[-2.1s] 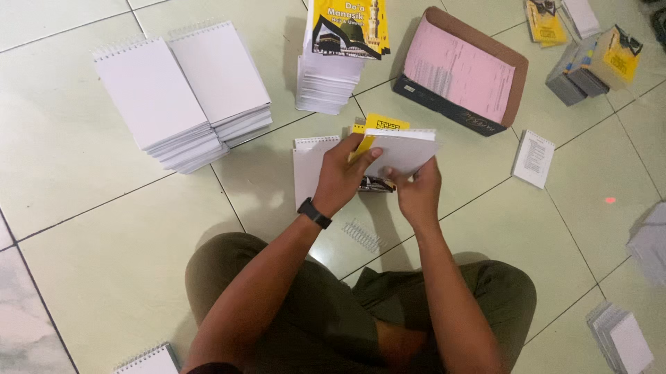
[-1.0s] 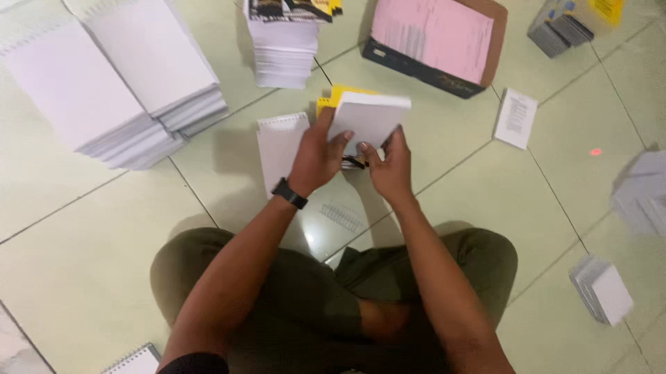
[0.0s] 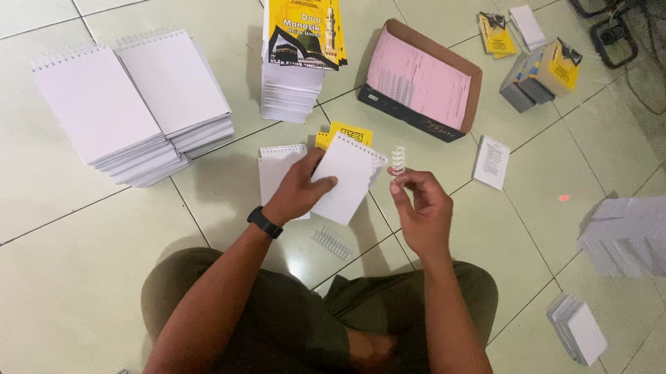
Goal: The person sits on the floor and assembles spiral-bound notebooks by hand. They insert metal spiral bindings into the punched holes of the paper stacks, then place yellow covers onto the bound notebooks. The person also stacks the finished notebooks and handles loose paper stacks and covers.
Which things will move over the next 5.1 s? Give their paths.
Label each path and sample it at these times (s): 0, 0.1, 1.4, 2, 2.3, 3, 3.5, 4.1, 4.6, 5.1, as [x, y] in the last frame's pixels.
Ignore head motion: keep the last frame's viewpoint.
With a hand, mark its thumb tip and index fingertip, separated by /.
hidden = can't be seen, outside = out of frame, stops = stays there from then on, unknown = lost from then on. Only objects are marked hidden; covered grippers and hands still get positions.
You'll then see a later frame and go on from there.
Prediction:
white punched paper stack: [344, 179] [344, 183] [346, 215] [342, 216] [341, 226] [343, 229] [343, 229] [343, 227] [339, 216] [340, 215]
white metal spiral binding: [398, 161] [389, 162] [379, 181] [377, 185] [379, 197] [381, 208] [377, 189] stops
left hand: [337, 179]/[335, 165] [339, 184]/[338, 170] [340, 212]/[356, 177] [337, 214]/[354, 178] [339, 220]/[357, 187] [343, 223]/[362, 189] [341, 222]/[362, 186] [340, 220]/[359, 185] [333, 212]/[350, 176] [332, 209]/[352, 176]
right hand: [394, 189]/[398, 182] [390, 184]/[396, 181] [381, 199]/[375, 191] [372, 206]/[379, 196] [372, 204]/[371, 203] [367, 190]/[365, 192] [369, 188]/[375, 188] [366, 191]/[377, 194] [369, 193]/[375, 198] [367, 195]/[384, 197]

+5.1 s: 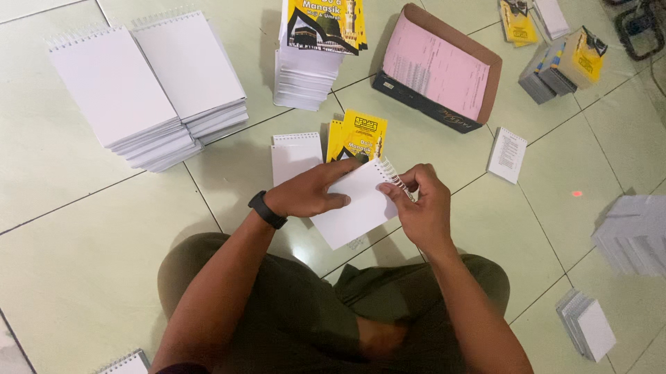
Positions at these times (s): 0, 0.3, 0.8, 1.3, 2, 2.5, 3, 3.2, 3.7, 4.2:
white punched paper stack: [355, 204] [357, 204] [356, 202] [358, 201] [357, 207] [373, 208] [372, 206] [374, 207] [375, 205] [379, 181]
white metal spiral binding: [393, 178] [395, 178] [393, 175] [396, 176] [396, 182] [408, 189] [409, 188] [408, 189] [408, 189] [409, 199]
left hand: [348, 197]/[368, 165] [347, 198]/[368, 165] [351, 195]/[372, 163] [353, 197]/[370, 163] [352, 200]/[373, 165] [359, 203]/[388, 176] [360, 201]/[384, 176] [363, 201]/[386, 176] [363, 202]/[387, 179] [368, 190]/[388, 186]
right hand: [384, 184]/[400, 187] [387, 190]/[403, 190] [396, 191]/[404, 195] [390, 196]/[413, 196] [398, 204]/[413, 205] [401, 201]/[417, 196] [394, 195]/[411, 184] [396, 192]/[411, 189] [389, 188]/[408, 184] [394, 208]/[416, 175]

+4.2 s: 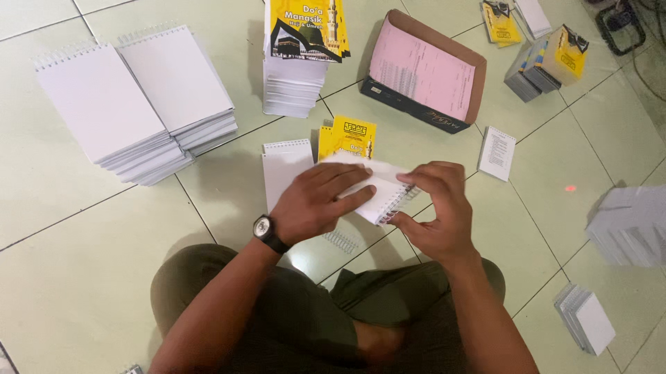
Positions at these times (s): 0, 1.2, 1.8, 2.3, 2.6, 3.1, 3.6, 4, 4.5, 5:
white punched paper stack: [366, 187] [373, 191] [379, 201] [378, 199] [376, 198] [377, 196] [376, 200] stops
white metal spiral binding: [396, 204] [393, 190] [406, 194] [402, 191] [402, 191] [398, 198] [399, 202] [396, 216] [400, 232] [404, 237]
left hand: [355, 195]/[374, 191] [352, 201]/[371, 183] [358, 208]/[377, 181] [354, 204]/[373, 182] [353, 206]/[373, 183] [351, 201]/[376, 187] [349, 200]/[378, 190] [354, 202]/[381, 195] [358, 207]/[378, 208] [360, 218]/[376, 220]
right hand: [382, 212]/[402, 179] [404, 188]/[403, 178] [383, 192]/[401, 182] [390, 190]/[391, 173] [395, 189]/[388, 180] [398, 199]/[403, 190] [398, 201]/[404, 192] [401, 211]/[411, 207] [417, 212]/[422, 221] [421, 211]/[435, 226]

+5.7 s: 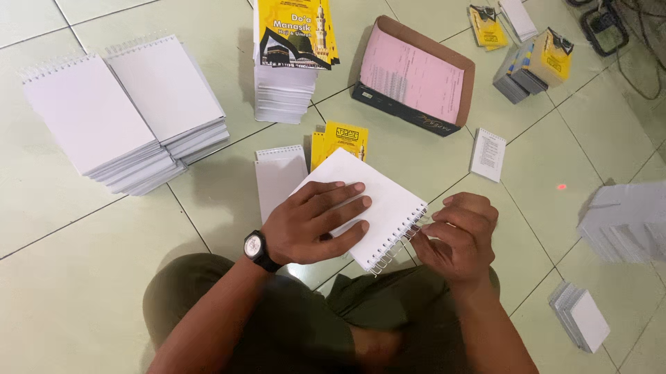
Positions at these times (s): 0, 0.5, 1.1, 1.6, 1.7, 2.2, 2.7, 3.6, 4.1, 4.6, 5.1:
white punched paper stack: [362, 207] [367, 215] [364, 208] [356, 208] [356, 208] [356, 210] [357, 214] [359, 217] [364, 223] stops
white metal spiral binding: [398, 245] [396, 251] [388, 193] [379, 180] [379, 180] [378, 188] [378, 189] [386, 262] [389, 267] [390, 266] [388, 260]
left hand: [358, 232]/[371, 230] [356, 235]/[369, 232] [345, 210]/[360, 184] [344, 207]/[359, 179] [342, 205]/[356, 179] [338, 212]/[357, 183] [358, 212]/[362, 184] [361, 240]/[375, 237] stops
right hand: [417, 215]/[425, 230] [422, 223]/[419, 216] [413, 197]/[402, 200] [399, 192]/[396, 194] [401, 190]/[396, 194] [397, 198]/[391, 195] [396, 198]/[395, 193] [406, 250]/[421, 233] [418, 245]/[426, 244] [420, 249]/[425, 245] [405, 256]/[422, 241]

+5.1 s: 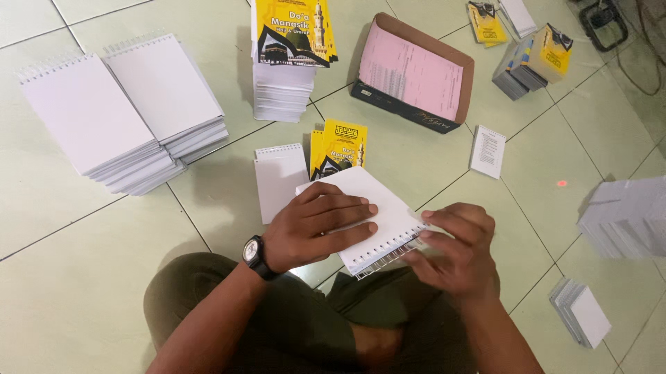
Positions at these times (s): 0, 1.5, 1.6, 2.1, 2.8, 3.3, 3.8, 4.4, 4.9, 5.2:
white punched paper stack: [363, 219] [363, 227] [363, 230] [341, 217] [345, 220] [342, 214] [345, 184] [351, 173] [352, 146] [349, 145]
white metal spiral binding: [388, 258] [387, 210] [387, 210] [368, 197] [375, 195] [371, 189] [366, 164] [357, 149] [355, 129] [352, 129]
left hand: [363, 235]/[379, 233] [357, 231]/[363, 209] [359, 236]/[366, 210] [339, 217]/[355, 185] [345, 215]/[356, 187] [343, 207]/[350, 182] [339, 185]/[337, 166] [349, 172]/[339, 152] [338, 152]/[330, 136] [331, 154]/[325, 150]
right hand: [405, 253]/[422, 238] [384, 225]/[382, 203] [390, 220]/[387, 209] [364, 211]/[377, 198] [359, 204]/[367, 198] [355, 196]/[359, 188] [362, 178]/[365, 171] [360, 179]/[379, 137] [354, 162]/[359, 158] [351, 159]/[357, 151]

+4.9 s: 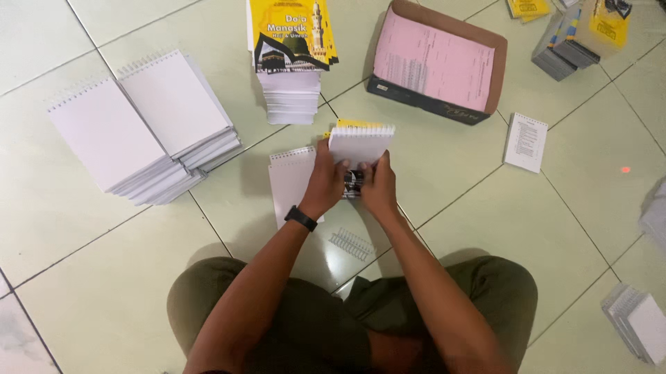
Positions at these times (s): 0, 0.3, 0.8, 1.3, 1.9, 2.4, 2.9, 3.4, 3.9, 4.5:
white punched paper stack: [360, 149] [358, 147] [188, 138] [174, 98] stops
white metal spiral binding: [363, 131] [361, 130] [149, 79] [159, 54] [161, 48] stops
small bunch of yellow covers: [354, 171] [354, 171] [354, 171] [337, 169] [344, 166] [349, 163] [349, 161] [346, 159] [347, 159] [398, 177]
left hand: [346, 156]/[338, 139] [340, 157]/[334, 153] [295, 161]/[299, 153] [330, 163]/[322, 158] [334, 178]/[324, 156] [340, 185]/[323, 161] [336, 186]/[321, 162] [338, 187]/[321, 163] [339, 186]/[323, 163] [397, 189]/[363, 141]
right hand: [365, 164]/[371, 159] [363, 160]/[369, 151] [231, 153]/[237, 115] [204, 122]/[214, 92] [354, 167]/[360, 168] [343, 179]/[351, 171] [342, 179]/[350, 170] [336, 178]/[356, 164] [337, 179]/[355, 163] [377, 204]/[385, 176]

